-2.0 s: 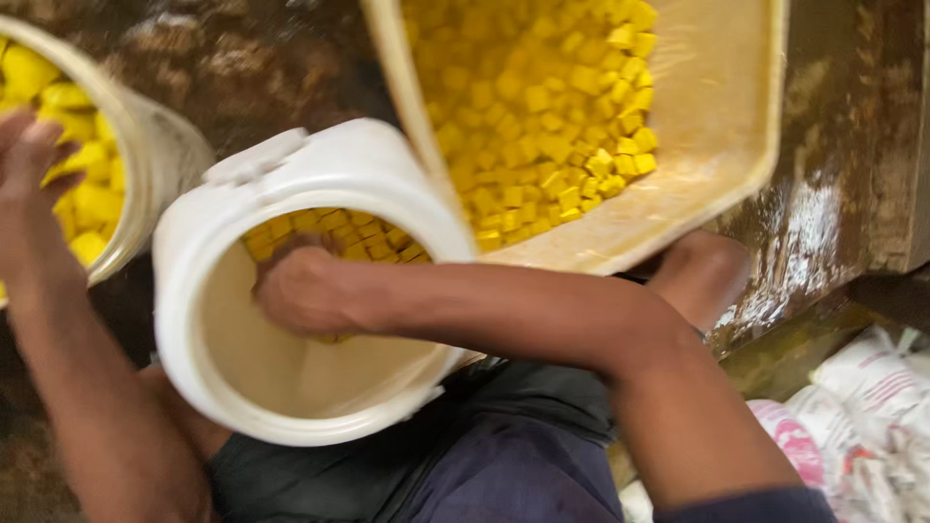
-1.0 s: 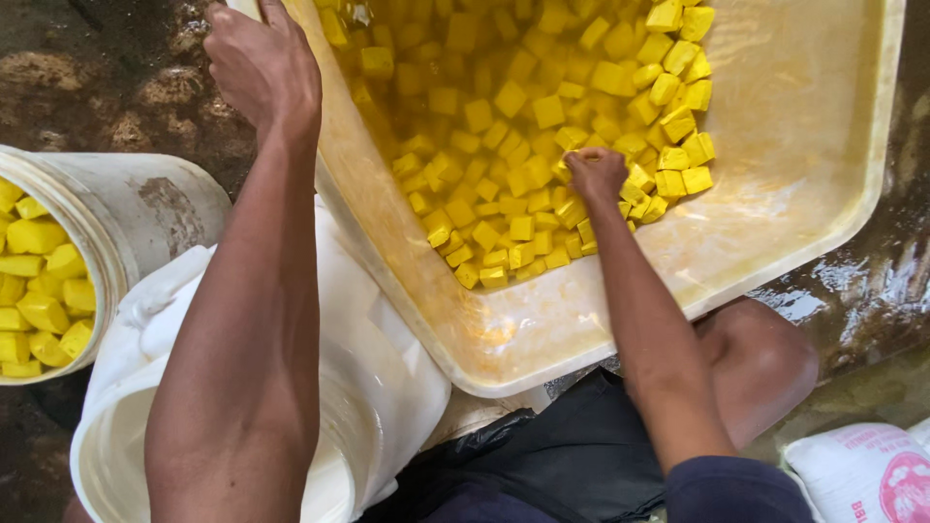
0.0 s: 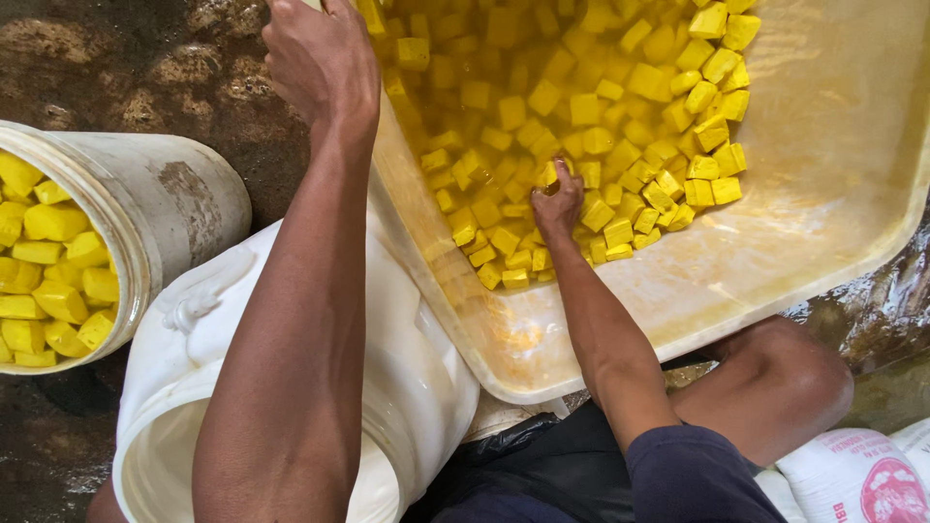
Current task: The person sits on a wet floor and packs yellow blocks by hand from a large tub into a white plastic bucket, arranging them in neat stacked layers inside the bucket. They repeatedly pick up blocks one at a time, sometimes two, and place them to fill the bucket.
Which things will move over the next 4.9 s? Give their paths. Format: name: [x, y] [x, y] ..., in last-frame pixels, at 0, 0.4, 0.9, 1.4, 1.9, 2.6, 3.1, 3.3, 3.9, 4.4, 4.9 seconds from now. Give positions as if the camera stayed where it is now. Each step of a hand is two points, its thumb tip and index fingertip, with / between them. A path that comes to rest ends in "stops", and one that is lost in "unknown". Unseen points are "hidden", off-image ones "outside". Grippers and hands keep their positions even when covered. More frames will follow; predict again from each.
stack of yellow blocks: [552, 173] [502, 143] [493, 161] [465, 139] [439, 131] [529, 136] [358, 374] [333, 427] [155, 495] outside outside
left hand: outside/[313, 6] outside/[316, 3] outside/[324, 20] outside outside outside [276, 375]/[335, 298] [242, 458]/[257, 354] [129, 512]/[92, 446] [89, 515]/[91, 443] [103, 495]/[152, 427]
right hand: [533, 180]/[561, 145] [478, 146]/[514, 115] [461, 168]/[512, 127] [426, 147]/[484, 87] [396, 128]/[463, 65] [475, 212]/[604, 29] [384, 409]/[361, 310] [358, 486]/[329, 347] outside/[56, 445] outside outside

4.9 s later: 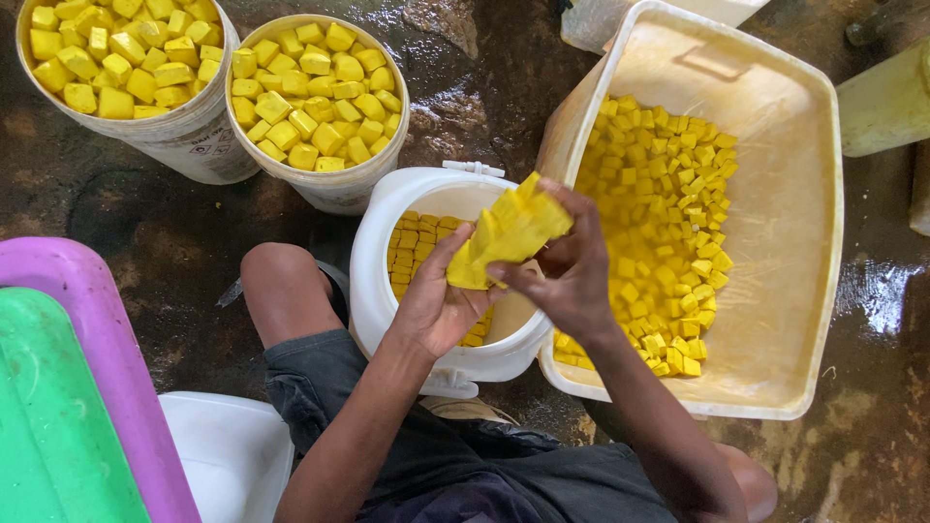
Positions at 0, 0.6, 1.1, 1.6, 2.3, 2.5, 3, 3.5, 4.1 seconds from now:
stack of yellow blocks: [509, 232] [518, 248] [487, 264] [554, 294] [646, 364] [631, 366] [605, 376] [595, 375] [599, 387]
left hand: [459, 224]/[494, 217] [461, 214]/[529, 237] unknown
right hand: [494, 273]/[541, 191] [483, 305]/[544, 215] [497, 296]/[476, 223] [581, 332]/[542, 247] [667, 398]/[649, 326] [648, 397]/[633, 331] [619, 395]/[607, 348] [605, 387]/[594, 346] [604, 404]/[585, 369]

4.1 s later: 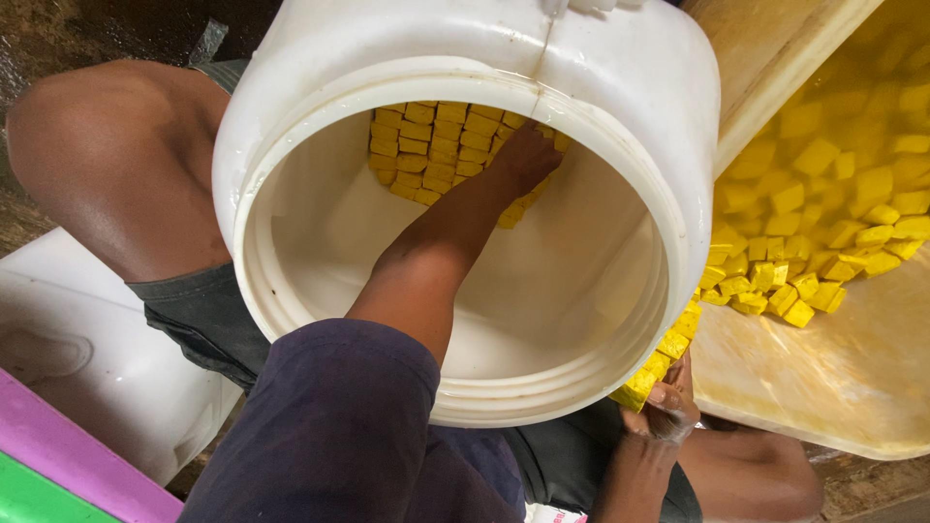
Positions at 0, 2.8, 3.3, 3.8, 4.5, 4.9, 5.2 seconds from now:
right hand: [654, 392]/[658, 312] [546, 181]/[560, 131] [563, 189]/[570, 150] [578, 178]/[584, 149] [564, 175]/[568, 155] [552, 135]/[554, 120] [399, 196]/[391, 169]

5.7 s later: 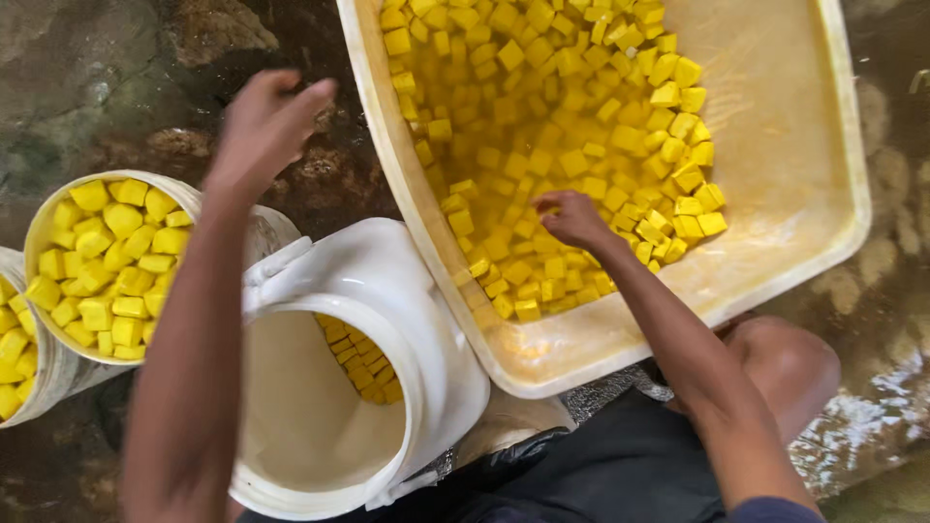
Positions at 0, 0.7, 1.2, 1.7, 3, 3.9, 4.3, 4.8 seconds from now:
small bunch of yellow blocks: hidden hidden [512, 130] [499, 111] [463, 123] [368, 322] [355, 323] [317, 360]
left hand: [320, 95]/[288, 82] [378, 100]/[343, 104] [383, 102]/[354, 112] [385, 103]/[358, 112] [399, 66]/[366, 90] [299, 278]/[382, 267] [287, 319]/[338, 279] [268, 346]/[307, 308]
right hand: [537, 211]/[525, 191] [535, 210]/[520, 192] [500, 130]/[511, 113] [484, 113]/[497, 92] [466, 113]/[470, 97] [385, 367]/[361, 324] [365, 344]/[351, 286] [315, 383]/[290, 343]

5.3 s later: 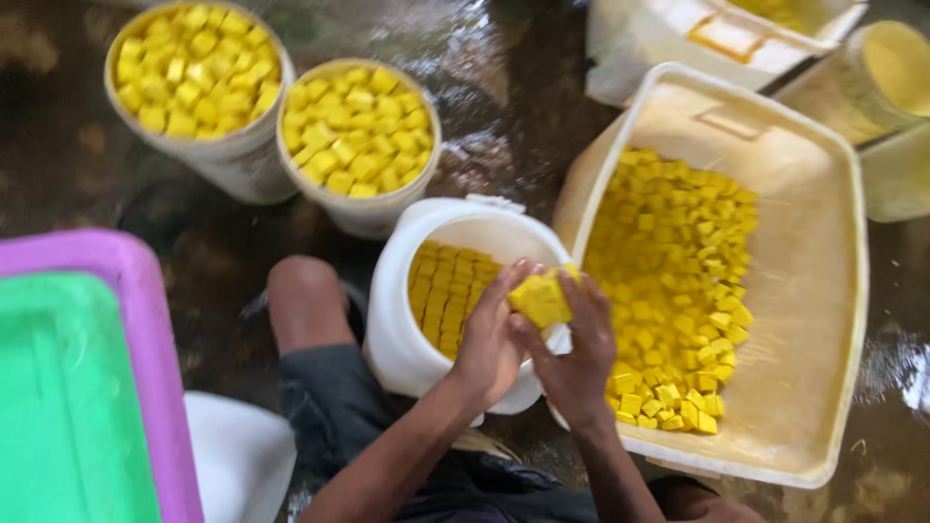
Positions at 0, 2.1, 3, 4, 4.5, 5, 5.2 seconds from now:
left hand: [504, 277]/[537, 266] [423, 153]/[427, 169] [441, 145]/[447, 148] [471, 219]/[465, 219] [440, 245]/[432, 233] [443, 238]/[436, 231] [431, 231]/[425, 222]
right hand: [518, 322]/[562, 277] [499, 315]/[509, 304] [495, 315]/[502, 311] [646, 343]/[641, 333] [529, 390]/[545, 347] [501, 385]/[516, 344] [524, 372]/[534, 336]

